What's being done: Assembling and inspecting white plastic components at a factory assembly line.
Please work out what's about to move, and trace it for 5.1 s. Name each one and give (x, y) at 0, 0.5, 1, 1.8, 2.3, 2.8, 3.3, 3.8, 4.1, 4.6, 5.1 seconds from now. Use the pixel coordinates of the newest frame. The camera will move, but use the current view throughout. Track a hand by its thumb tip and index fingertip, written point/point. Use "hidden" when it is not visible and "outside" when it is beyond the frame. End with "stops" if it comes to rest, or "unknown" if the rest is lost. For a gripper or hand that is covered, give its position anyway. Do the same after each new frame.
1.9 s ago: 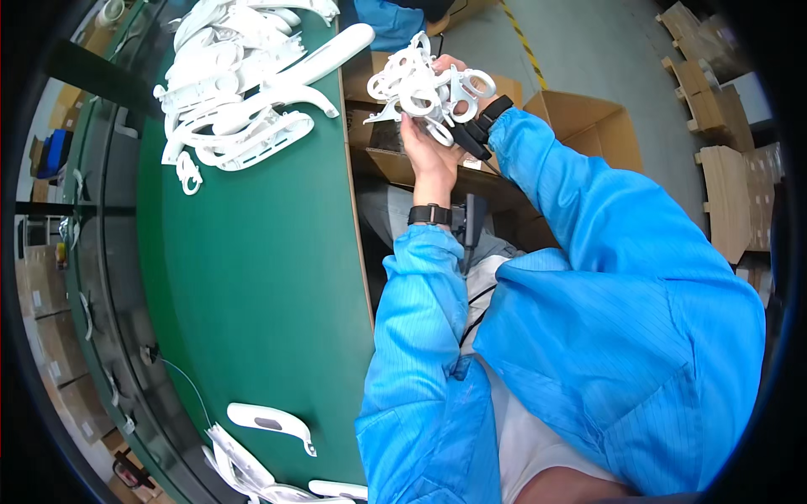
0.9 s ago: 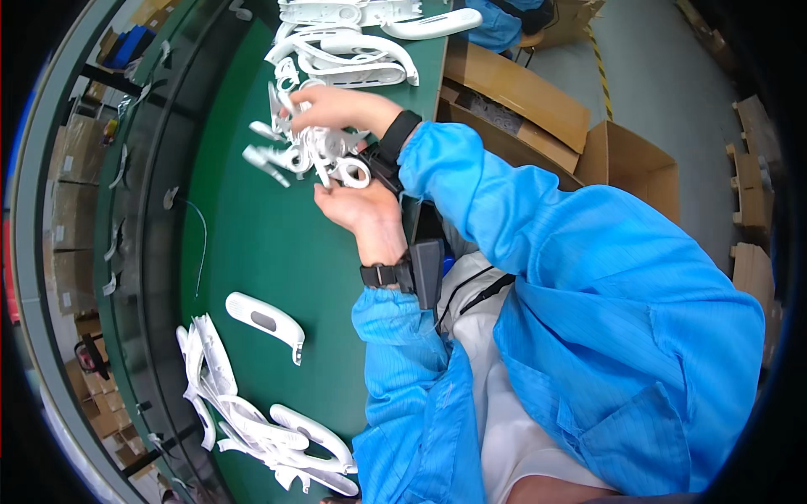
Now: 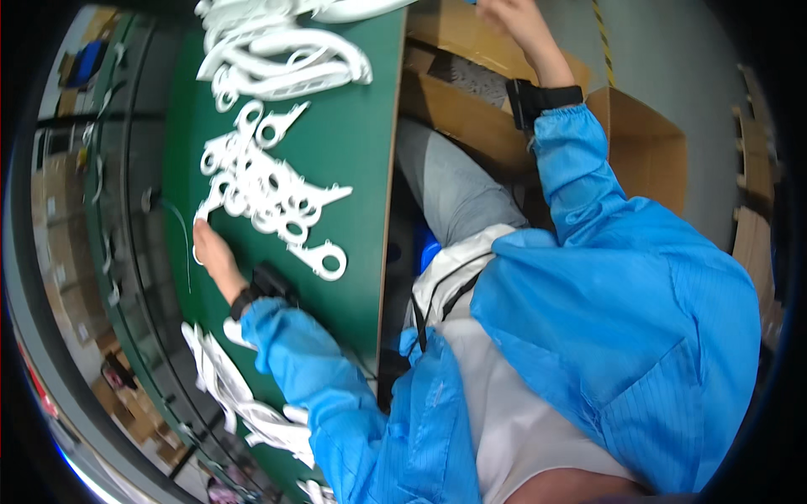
bunch of white plastic rings: hidden hidden hidden hidden (423, 157) (472, 122) (520, 67) (346, 92) (273, 128) (281, 147) (281, 147)
curved white plastic shell: hidden hidden hidden hidden hidden (168, 242) (168, 242) (168, 242) (168, 242) (168, 242) (180, 167)
left hand: (202, 217)/(194, 222) (489, 93)/(487, 72) (447, 167)/(438, 169) (435, 210)/(428, 208) (494, 148)/(486, 152) (478, 147)/(471, 150) (481, 158)/(472, 153) (513, 160)/(502, 135) (552, 182)/(550, 159) (194, 213)/(194, 196) (186, 187)/(167, 179)
right hand: (472, 2)/outside (468, 109)/(473, 112) (440, 112)/(444, 114) (443, 150)/(445, 151) (439, 163)/(437, 160) (478, 122)/(467, 113) (541, 69)/(513, 51) (339, 71)/(292, 68) (235, 143)/(244, 115) (250, 99)/(241, 98) (220, 106)/(214, 106)

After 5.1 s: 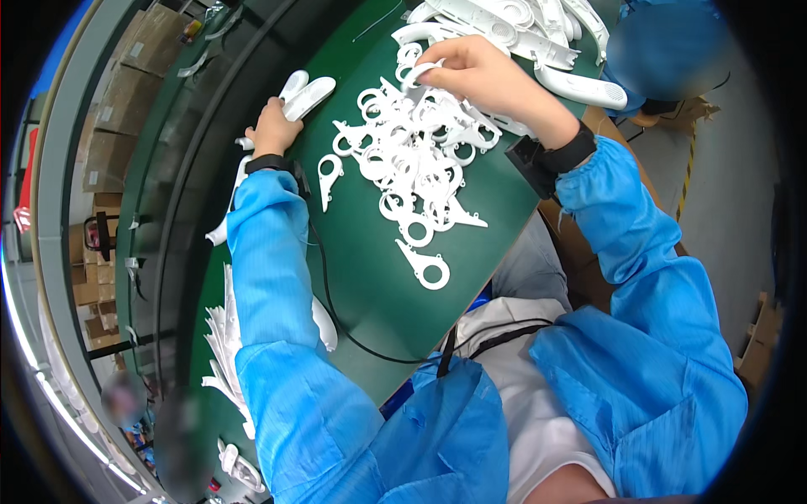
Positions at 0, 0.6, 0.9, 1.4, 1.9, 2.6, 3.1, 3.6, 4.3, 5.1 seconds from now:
curved white plastic shell: (323, 323) (323, 323) (323, 323) (323, 323) (323, 323) (323, 323) (323, 323) (249, 322) stops
curved white plastic shell: (298, 106) (388, 311) (378, 313) (384, 310) (386, 320) (390, 325) (371, 279) (280, 322) hidden hidden
white plastic ring with tail: (422, 76) (397, 226) (409, 292) (423, 289) (410, 308) (426, 311) (462, 127) (371, 35) (337, 35) (345, 236)
curved white plastic shell: hidden hidden hidden hidden hidden hidden hidden (332, 23) (365, 11) (336, 173)
left hand: (295, 127)/(279, 108) (378, 334)/(364, 306) (384, 330)/(361, 299) (400, 313)/(395, 306) (393, 329)/(387, 325) (409, 340)/(397, 315) (387, 276)/(354, 269) (285, 311)/(265, 313) (310, 232)/(280, 208) (258, 256)/(271, 261)
right hand: (427, 83)/(414, 78) (401, 224)/(408, 222) (412, 295)/(424, 289) (427, 295)/(439, 289) (418, 309)/(428, 293) (430, 313)/(443, 302) (462, 118)/(477, 139) (363, 31)/(382, 35) (341, 27)/(338, 20) (362, 236)/(360, 232)

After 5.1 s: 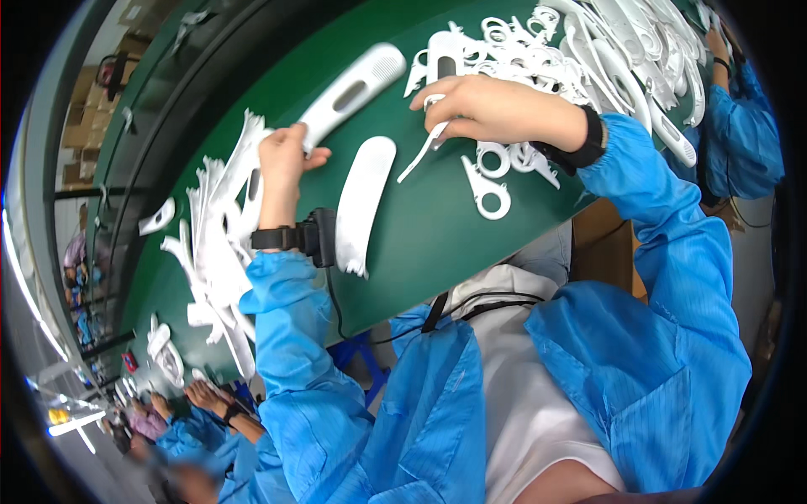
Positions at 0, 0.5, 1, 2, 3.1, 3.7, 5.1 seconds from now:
white plastic ring with tail: (430, 129) (457, 170) (398, 207) (406, 216) hidden hidden hidden
curved white plastic shell: (363, 202) (376, 232) (370, 237) (375, 236) hidden hidden hidden
curved white plastic shell: (349, 96) (355, 141) (355, 141) (355, 141) (368, 138) (384, 205) (384, 216)
curved white plastic shell: (444, 69) (434, 90) stops
white plastic ring with tail: hidden hidden hidden hidden hidden (472, 4) (426, 210)
left hand: (304, 114)/(312, 129) (378, 243)/(368, 201) (396, 226)/(380, 202) (395, 228)/(380, 221) (349, 161)/(351, 147) (393, 223)/(392, 202) (414, 228)/(402, 225)
right hand: (450, 136)/(447, 132) (463, 174)/(484, 179) (402, 210)/(421, 197) (423, 228)/(421, 197) outside/(440, 1) (476, 10)/(474, 3) (440, 218)/(441, 194)

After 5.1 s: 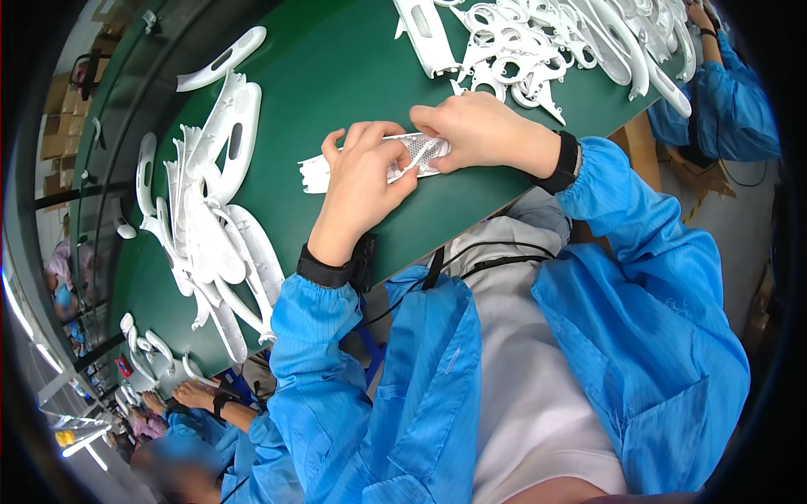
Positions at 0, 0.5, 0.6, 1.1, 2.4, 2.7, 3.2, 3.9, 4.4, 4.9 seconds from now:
curved white plastic shell: (376, 161) (377, 159) (380, 162) outside hidden hidden hidden hidden hidden hidden
curved white plastic shell: (426, 34) (426, 34) (426, 34) (416, 22) (348, 145) (352, 142) (347, 152) (433, 41) (539, 3) hidden
white plastic ring with tail: hidden hidden hidden hidden (410, 40) (386, 128) (386, 137) hidden hidden hidden
curved white plastic shell: (224, 60) (224, 60) (224, 60) (224, 60) (224, 60) (224, 60) (224, 60) (224, 60) outside (362, 131)
left hand: (411, 170)/(397, 168) (403, 161)/(394, 138) (397, 152)/(392, 124) (435, 82)/(437, 65) (372, 161)/(360, 117) (372, 146)/(362, 137) (379, 156)/(364, 150) outside outside (350, 150)/(346, 136)
right hand: (437, 159)/(437, 134) (408, 153)/(425, 134) (412, 155)/(428, 136) outside/(568, 26) (422, 35)/(432, 29) (392, 128)/(411, 126) (397, 145)/(391, 117) (482, 41)/(503, 54) (566, 8)/(588, 34) (429, 34)/(409, 7)

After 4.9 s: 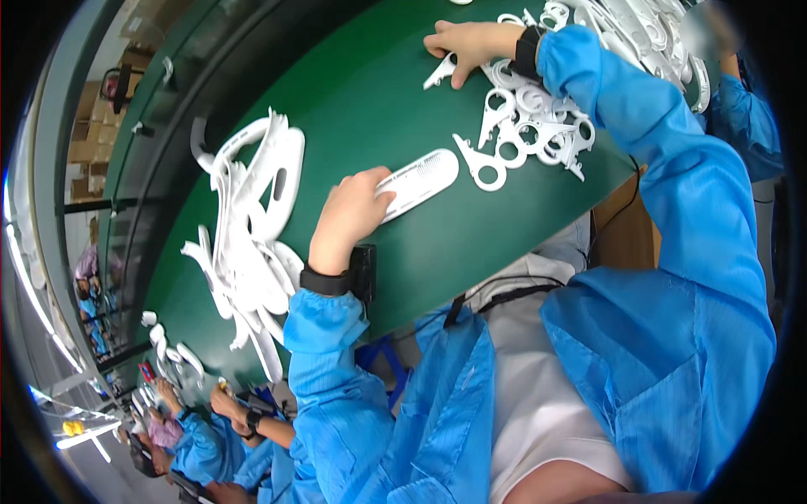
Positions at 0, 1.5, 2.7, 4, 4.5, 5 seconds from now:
curved white plastic shell: (406, 185) (394, 185) (398, 140) hidden hidden hidden
white plastic ring with tail: (444, 68) (431, 170) hidden hidden hidden hidden
curved white plastic shell: hidden hidden hidden (396, 178) (385, 176) (404, 202)
white plastic ring with tail: hidden hidden hidden (508, 166) (507, 169) (473, 175)
left hand: (393, 198)/(388, 183) (424, 186)/(410, 165) (349, 129)/(345, 111) (354, 203)/(366, 194) (363, 181)/(352, 173) (388, 190)/(396, 180)
right hand: (462, 83)/(443, 55) (451, 173)/(439, 150) (425, 129)/(451, 117) (517, 170)/(514, 153) (512, 170)/(515, 165) (473, 177)/(479, 173)

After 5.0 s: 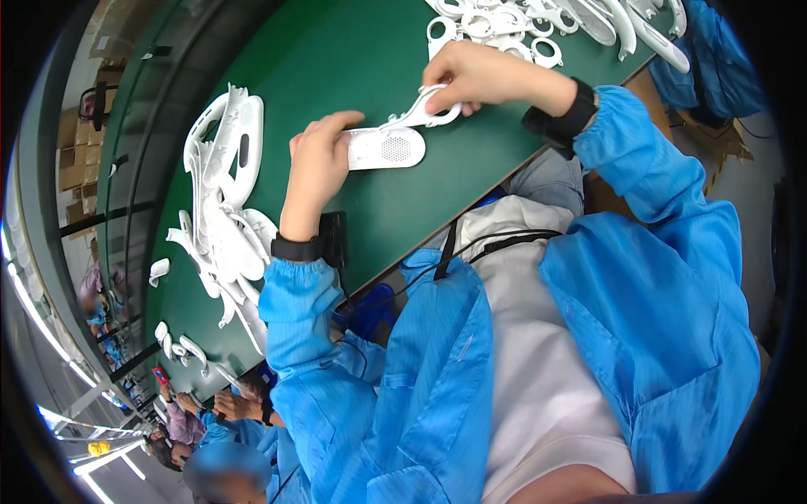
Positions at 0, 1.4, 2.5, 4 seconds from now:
curved white plastic shell: (366, 149) (362, 165) hidden hidden
white plastic ring with tail: (429, 108) (395, 152) hidden hidden
curved white plastic shell: hidden hidden (336, 115) (352, 147)
white plastic ring with tail: hidden hidden (395, 9) (387, 129)
left hand: (347, 138)/(355, 128) (375, 162)/(373, 136) (332, 118)/(337, 106) (381, 145)/(369, 147)
right hand: (428, 110)/(436, 106) (395, 158)/(410, 146) (408, 16)/(410, 15) (399, 138)/(397, 125)

